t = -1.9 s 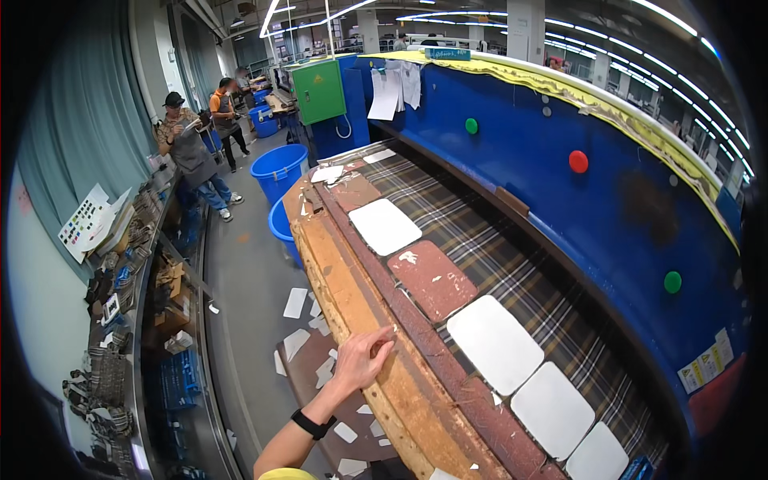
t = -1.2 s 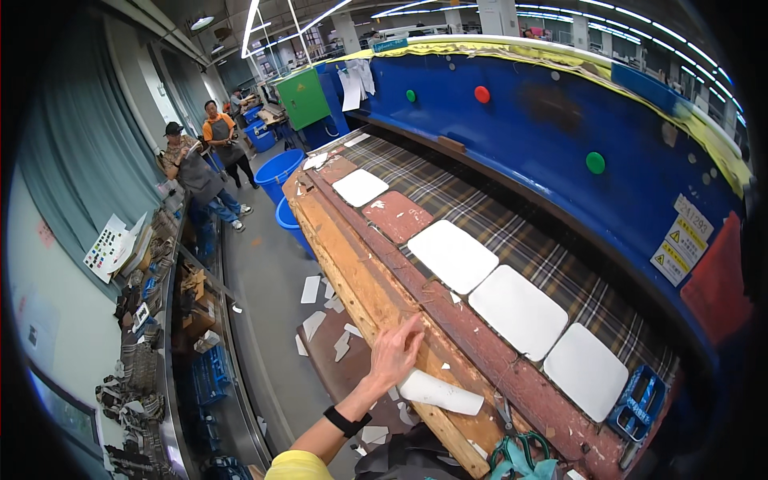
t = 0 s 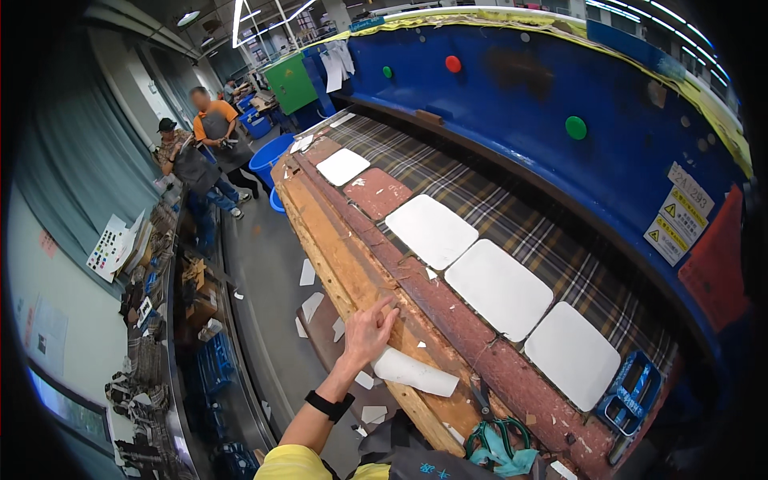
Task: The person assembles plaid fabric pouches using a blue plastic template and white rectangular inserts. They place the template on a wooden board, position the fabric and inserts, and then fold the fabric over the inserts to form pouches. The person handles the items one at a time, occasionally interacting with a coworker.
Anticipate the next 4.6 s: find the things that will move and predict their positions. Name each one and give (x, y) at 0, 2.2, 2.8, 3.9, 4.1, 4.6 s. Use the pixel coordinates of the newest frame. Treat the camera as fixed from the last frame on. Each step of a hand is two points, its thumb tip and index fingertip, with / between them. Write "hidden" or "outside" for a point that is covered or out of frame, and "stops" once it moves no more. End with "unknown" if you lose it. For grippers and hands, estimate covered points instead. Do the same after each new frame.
left hand: (396, 313)/(391, 300) (409, 303)/(407, 294) (427, 312)/(425, 299) (425, 370)/(416, 332) stops
right hand: outside (526, 475)/(525, 449) (458, 433)/(468, 417) (458, 398)/(470, 395) stops

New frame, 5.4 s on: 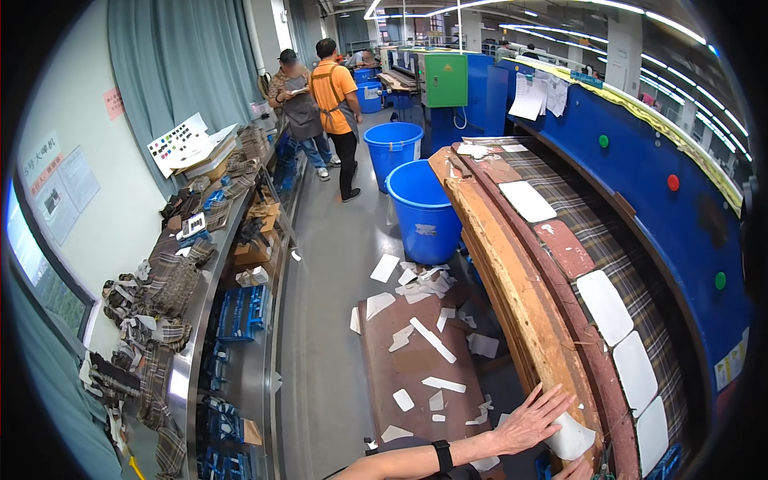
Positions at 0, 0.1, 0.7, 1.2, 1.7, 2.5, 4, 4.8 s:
tapered white cut piece: (571, 437) (571, 437) (570, 439) hidden hidden hidden (168, 257) (169, 258)
left hand: (558, 425)/(571, 395) (558, 424)/(572, 395) (558, 428)/(573, 396) (439, 416)/(442, 398) (358, 358)/(353, 349) (235, 327)/(228, 327) (215, 322)/(202, 320) (215, 328)/(206, 323)
right hand: (579, 458)/(584, 457) (578, 458)/(583, 457) (584, 457)/(589, 456) (598, 452)/(601, 453) (441, 303)/(440, 296) (276, 258)/(275, 256) (172, 254)/(174, 255) (183, 275)/(167, 271)

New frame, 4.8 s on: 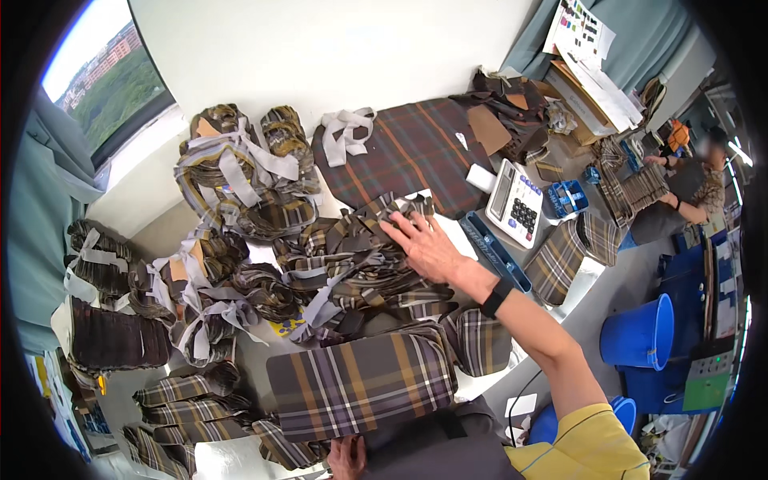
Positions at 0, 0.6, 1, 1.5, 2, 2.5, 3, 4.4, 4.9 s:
left hand: (358, 442)/(354, 433) (353, 436)/(346, 427) (350, 429)/(339, 414) (359, 430)/(349, 415) (357, 430)/(350, 415) (358, 430)/(353, 419) (357, 430)/(352, 417) (497, 461)/(499, 453) (508, 472)/(520, 478)
right hand: (405, 268)/(383, 225) (477, 362)/(482, 358) (419, 424)/(431, 418) (411, 414)/(419, 405) (412, 420)/(421, 407) (412, 418)/(420, 406) (412, 421)/(422, 411) outside outside

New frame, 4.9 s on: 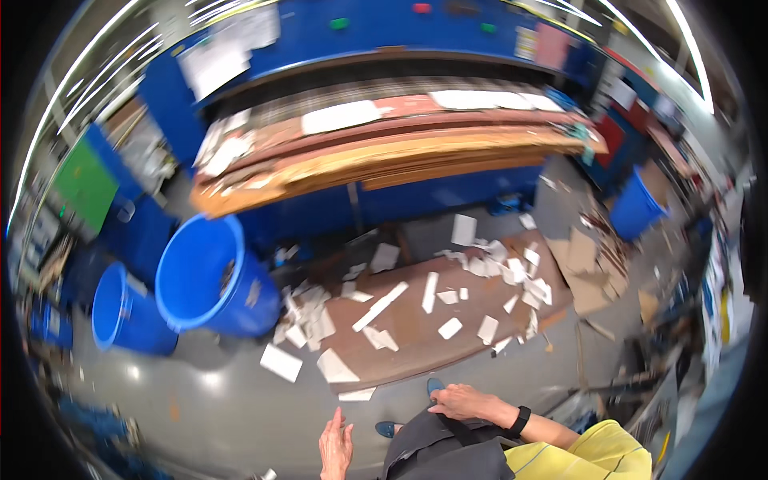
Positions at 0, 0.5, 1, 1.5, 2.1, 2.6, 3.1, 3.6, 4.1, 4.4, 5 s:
left hand: (352, 429)/(336, 407) (479, 338)/(480, 319) (522, 237)/(521, 221) (547, 175)/(548, 163) (556, 124)/(550, 114) (561, 115)/(546, 93) (559, 128)/(546, 105) (564, 129)/(553, 111) stops
right hand: (432, 411)/(440, 402) (532, 350)/(537, 351) (550, 283)/(550, 284) (584, 207)/(584, 211) (605, 147)/(604, 148) (587, 121)/(584, 115) (575, 121)/(568, 105) stops

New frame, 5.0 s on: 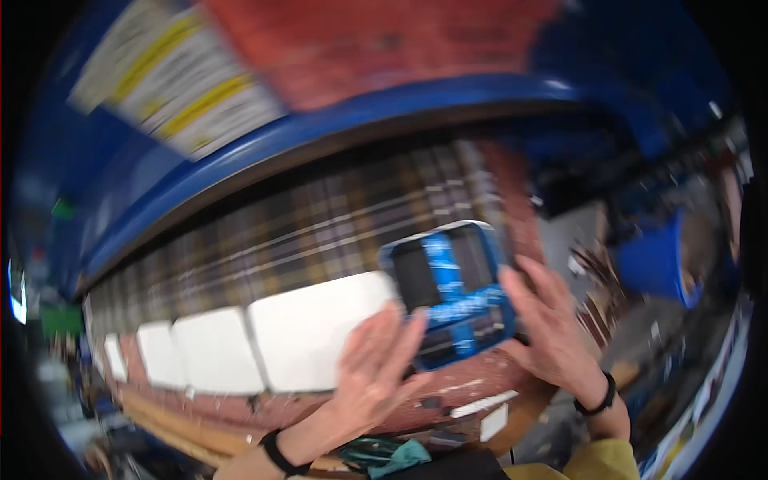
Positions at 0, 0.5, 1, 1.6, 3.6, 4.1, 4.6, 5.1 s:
blue cutting die template: (449, 294) (365, 342) stops
large wooden sliding cutting board: (240, 426) (240, 426) (240, 426) (240, 426) (195, 364) (214, 361) (148, 414) (148, 414)
left hand: (430, 373)/(428, 313) (344, 381)/(290, 336) (265, 435)/(251, 424) (241, 423)/(205, 410) (227, 387)/(207, 371) (161, 380)/(146, 357) (69, 316)/(63, 317) unknown

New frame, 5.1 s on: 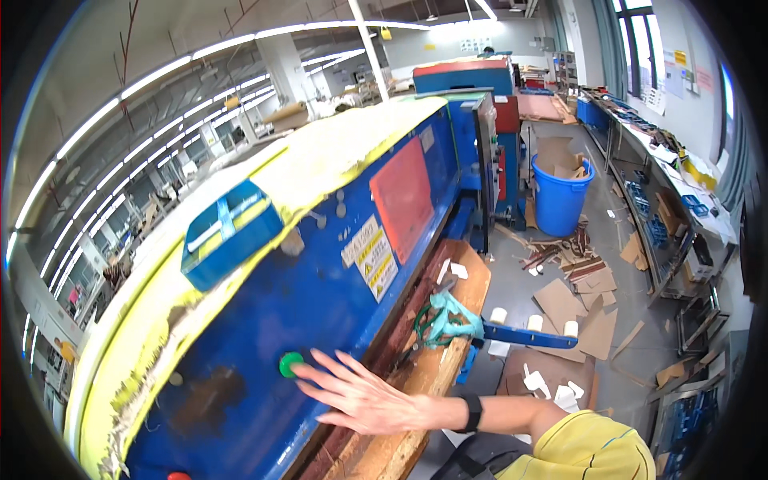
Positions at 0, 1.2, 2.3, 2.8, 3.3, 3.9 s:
large wooden sliding cutting board: (420, 378) (359, 423) outside stops
right hand: (330, 414)/(311, 380) (414, 393)/(414, 389) (524, 290)/(516, 288) (492, 290)/(468, 281) (505, 303)/(475, 288) (504, 309)/(474, 294)

